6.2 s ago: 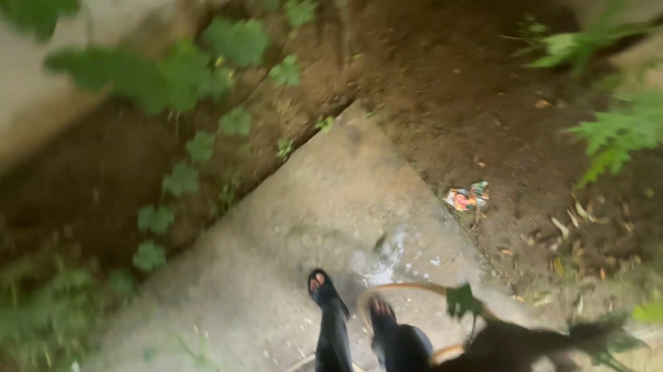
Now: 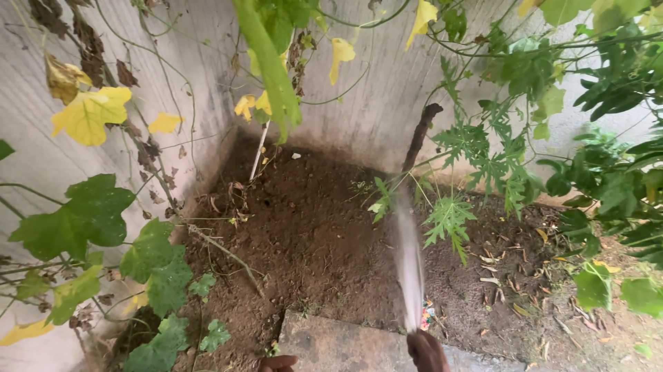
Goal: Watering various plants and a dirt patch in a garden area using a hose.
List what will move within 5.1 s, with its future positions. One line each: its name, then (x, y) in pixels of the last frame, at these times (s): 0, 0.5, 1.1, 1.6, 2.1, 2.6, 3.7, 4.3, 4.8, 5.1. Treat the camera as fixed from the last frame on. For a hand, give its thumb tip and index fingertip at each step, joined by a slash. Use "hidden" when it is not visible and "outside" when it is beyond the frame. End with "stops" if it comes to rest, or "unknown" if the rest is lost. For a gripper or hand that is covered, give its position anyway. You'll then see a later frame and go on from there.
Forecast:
right hand: (414, 335)/(413, 349) (427, 322)/(426, 337) (403, 331)/(404, 346) (364, 335)/(368, 349) (345, 325)/(350, 338) (342, 315)/(348, 329) (290, 310)/(298, 319) (289, 315)/(293, 324) (278, 310)/(283, 315) (273, 303)/(276, 309)

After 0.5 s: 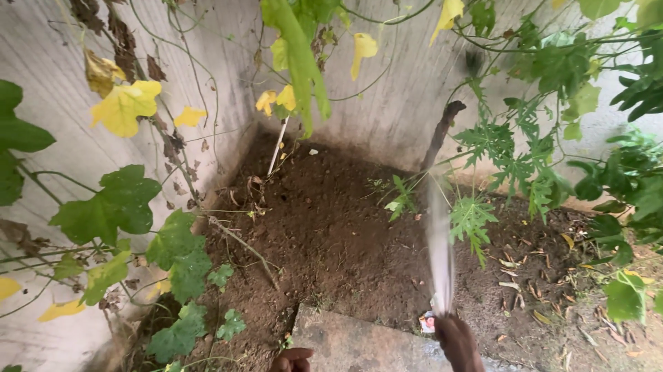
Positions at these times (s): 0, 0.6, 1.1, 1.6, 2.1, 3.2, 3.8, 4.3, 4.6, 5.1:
left hand: (283, 357)/(307, 350) (278, 358)/(301, 351) outside/(276, 366) outside/(265, 371) outside outside outside/(250, 370) outside/(255, 361) outside/(256, 362) outside/(251, 362)
right hand: (441, 318)/(439, 333) (416, 326)/(417, 341) (376, 328)/(380, 341) (358, 316)/(362, 330) (355, 306)/(360, 321) (305, 298)/(312, 307) (303, 303)/(308, 312) (294, 298)/(298, 302) (289, 290)/(291, 296) (271, 300)/(273, 286)

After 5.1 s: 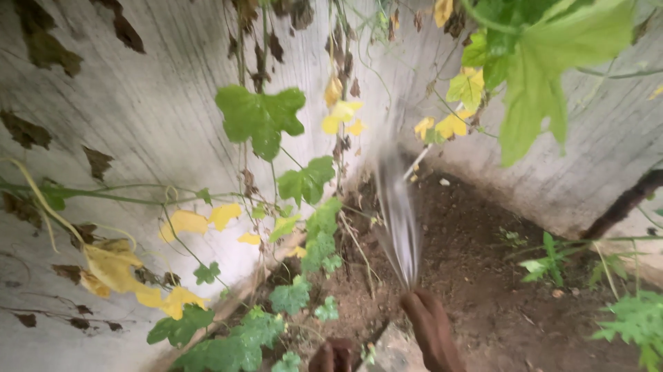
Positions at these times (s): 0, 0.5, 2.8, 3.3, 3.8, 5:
right hand: (410, 299)/(409, 289) (418, 320)/(420, 336) (436, 300)/(431, 311) (443, 308)/(440, 321) (446, 334)/(441, 347) (454, 355)/(449, 368)

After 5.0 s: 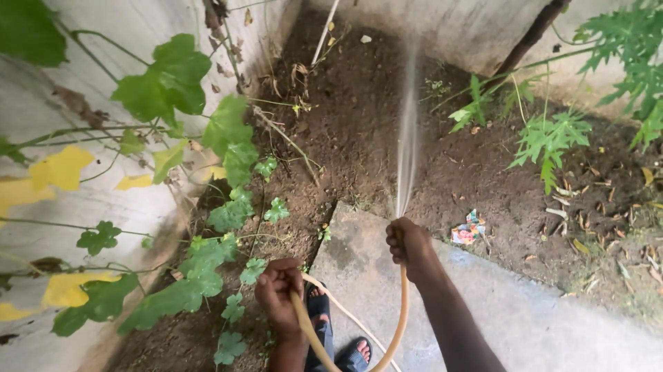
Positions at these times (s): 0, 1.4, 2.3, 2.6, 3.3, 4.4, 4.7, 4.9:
orange garden hose: (392, 349) outside outside outside outside outside stops
left hand: (258, 276)/(296, 263) (264, 277)/(300, 267) (277, 276)/(308, 267) (284, 271)/(317, 263) (296, 269)/(327, 263) stops
right hand: (395, 223)/(392, 235) (400, 225)/(397, 235) (438, 260)/(435, 268) (450, 256)/(447, 264) (447, 274)/(445, 282) (422, 299)/(422, 309) stops

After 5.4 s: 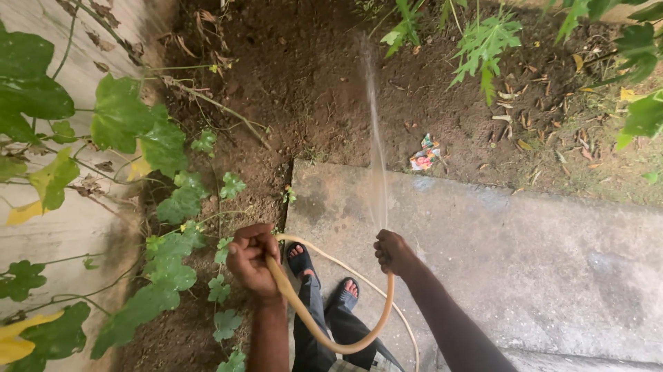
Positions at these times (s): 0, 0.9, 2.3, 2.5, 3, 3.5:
orange garden hose: (350, 349) (352, 348) (362, 350) (361, 350) (393, 341) (430, 336)
left hand: (227, 247)/(267, 228) (230, 242)/(271, 225) (273, 228)/(310, 217) (278, 228)/(313, 218) (371, 213)/(399, 215) (477, 183)/(485, 194)
right hand: (378, 236)/(378, 247) (381, 237)/(382, 247) (392, 243)/(393, 253) (393, 242)/(394, 251) (433, 232)/(438, 242) (469, 238)/(465, 248)

